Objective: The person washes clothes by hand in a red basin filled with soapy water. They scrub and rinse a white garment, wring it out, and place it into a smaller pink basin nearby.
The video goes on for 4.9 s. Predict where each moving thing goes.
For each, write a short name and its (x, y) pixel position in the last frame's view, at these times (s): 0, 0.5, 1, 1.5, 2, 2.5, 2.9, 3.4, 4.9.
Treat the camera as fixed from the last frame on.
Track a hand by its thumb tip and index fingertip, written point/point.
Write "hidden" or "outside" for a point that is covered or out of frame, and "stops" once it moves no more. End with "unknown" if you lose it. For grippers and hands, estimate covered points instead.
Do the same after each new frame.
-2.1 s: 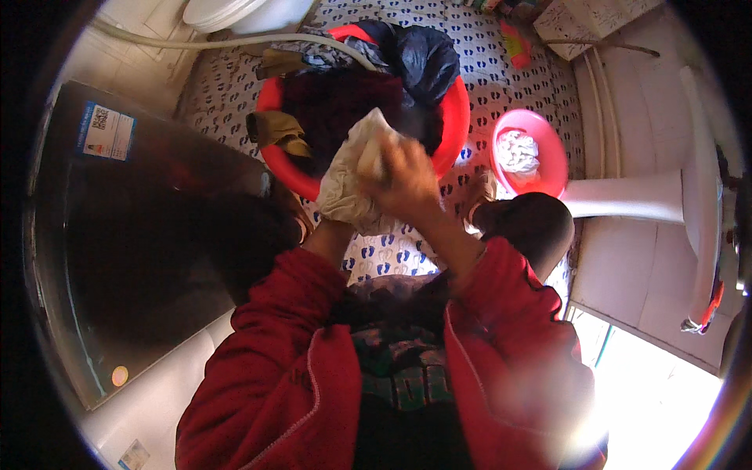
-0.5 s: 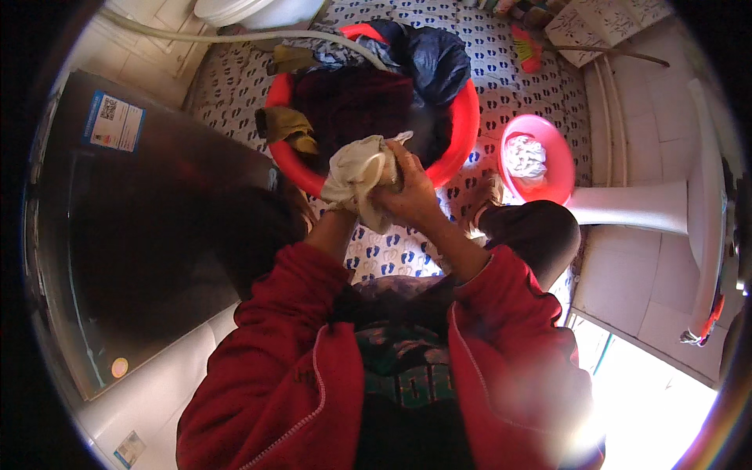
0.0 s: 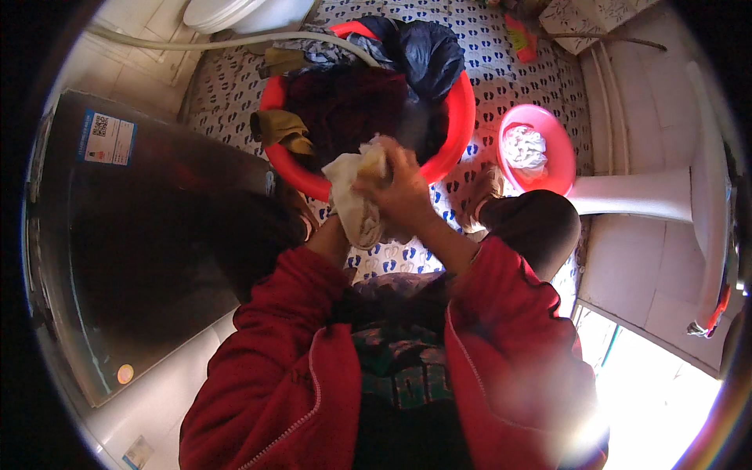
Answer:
white garment: (354, 194) (379, 173) (370, 181) (350, 179) (353, 179) (353, 152) (395, 142) (370, 129) (412, 172)
soap bar in wrapper: (374, 164) (398, 152) (424, 139) (371, 141) (381, 159) (403, 159) (422, 158) (446, 158) hidden
left hand: (373, 164)/(389, 148) (382, 152)/(399, 138) (393, 148)/(386, 132) (360, 135)/(384, 128) (391, 170)/(395, 152) (346, 160)/(360, 147) (328, 141)/(358, 129) (289, 133)/(321, 107) (387, 137)/(407, 135)
right hand: (361, 184)/(386, 137) (412, 167)/(385, 171) (410, 141)/(423, 118) (354, 167)/(381, 116) (354, 189)/(379, 137) (395, 175)/(377, 181) (464, 128)/(429, 111) (472, 130)/(447, 111) (434, 145)/(417, 142)

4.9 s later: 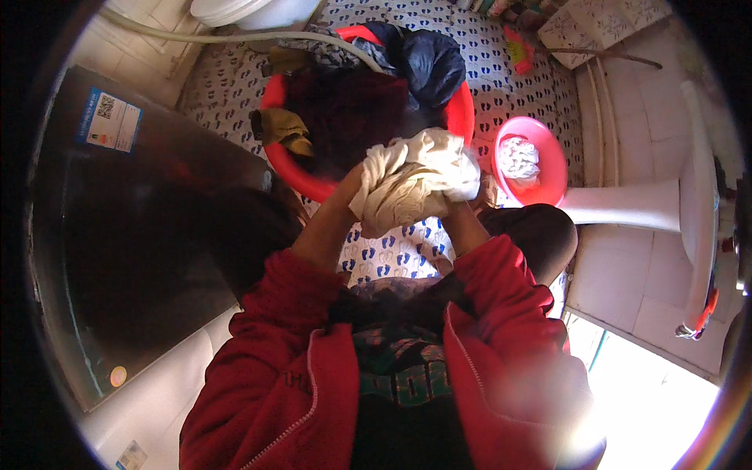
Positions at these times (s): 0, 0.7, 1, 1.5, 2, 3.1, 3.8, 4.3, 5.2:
white garment: (414, 179) (367, 169) (364, 167) (391, 164) (410, 155) (369, 179) (374, 158) (403, 103) (377, 79)
soap bar in wrapper: hidden (383, 174) (377, 170) (425, 152) hidden (364, 153) (346, 63) stops
left hand: (394, 143)/(413, 142) (358, 147)/(388, 141) (364, 148)/(384, 137) (371, 135)/(385, 126) (336, 122)/(361, 109) (378, 164)/(388, 156) (342, 145)/(369, 131) (346, 109)/(394, 99) (384, 76)/(392, 74)
right hand: (434, 153)/(417, 149) (374, 186)/(401, 135) (366, 188)/(395, 137) (427, 131)/(416, 129) (435, 147)/(409, 136) (366, 179)/(392, 135) (389, 101)/(381, 99) (419, 81)/(421, 66) (385, 47)/(396, 45)

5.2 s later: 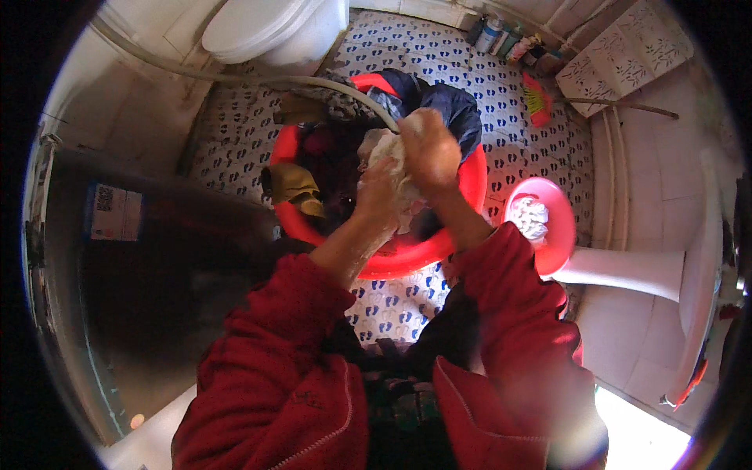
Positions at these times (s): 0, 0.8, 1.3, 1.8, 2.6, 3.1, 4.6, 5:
white garment: (385, 159) (396, 167) (370, 170) (380, 178) (369, 141) (372, 188) (382, 153) (347, 155)
left hand: (393, 155)/(402, 149) (361, 146)/(397, 154) (386, 190)/(383, 164) (369, 156)/(381, 148) (335, 121)/(342, 112) (381, 133)/(378, 137) (369, 132)/(384, 128) (317, 127)/(339, 120)
right hand: (396, 126)/(407, 122) (373, 145)/(370, 124) (349, 168)/(351, 159) (392, 132)/(395, 122) (398, 119)/(401, 101) (371, 111)/(373, 109) (411, 110)/(397, 101) (383, 159)/(374, 138)

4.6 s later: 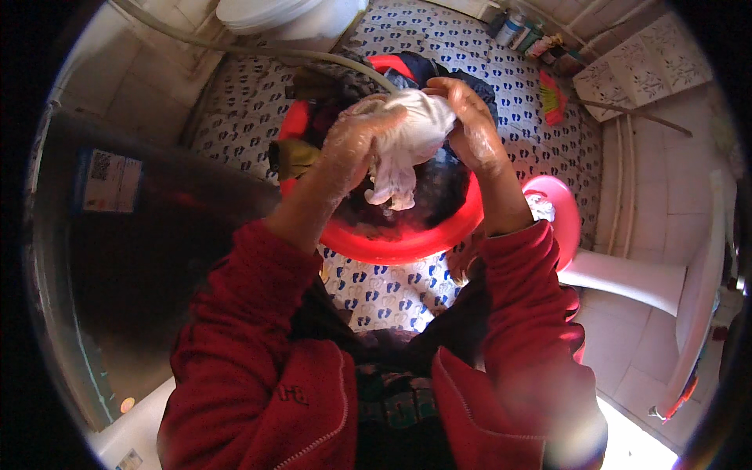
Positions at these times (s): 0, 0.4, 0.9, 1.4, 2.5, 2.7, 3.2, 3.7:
white garment: (405, 135) (369, 133) (371, 131) (390, 161) (414, 153) (402, 162) (365, 129) (372, 129)
left hand: (395, 111)/(410, 109) (341, 101)/(364, 96) (349, 115)/(362, 92) (397, 125)/(401, 122) (410, 113)/(418, 116) (427, 132)/(431, 127) (356, 118)/(373, 100) (331, 84)/(357, 82)
right hand: (440, 94)/(425, 83) (405, 142)/(397, 119) (416, 129)/(411, 116) (387, 103)/(392, 101) (416, 91)/(418, 93) (421, 88)/(423, 87) (396, 150)/(392, 130) (419, 130)/(412, 115)

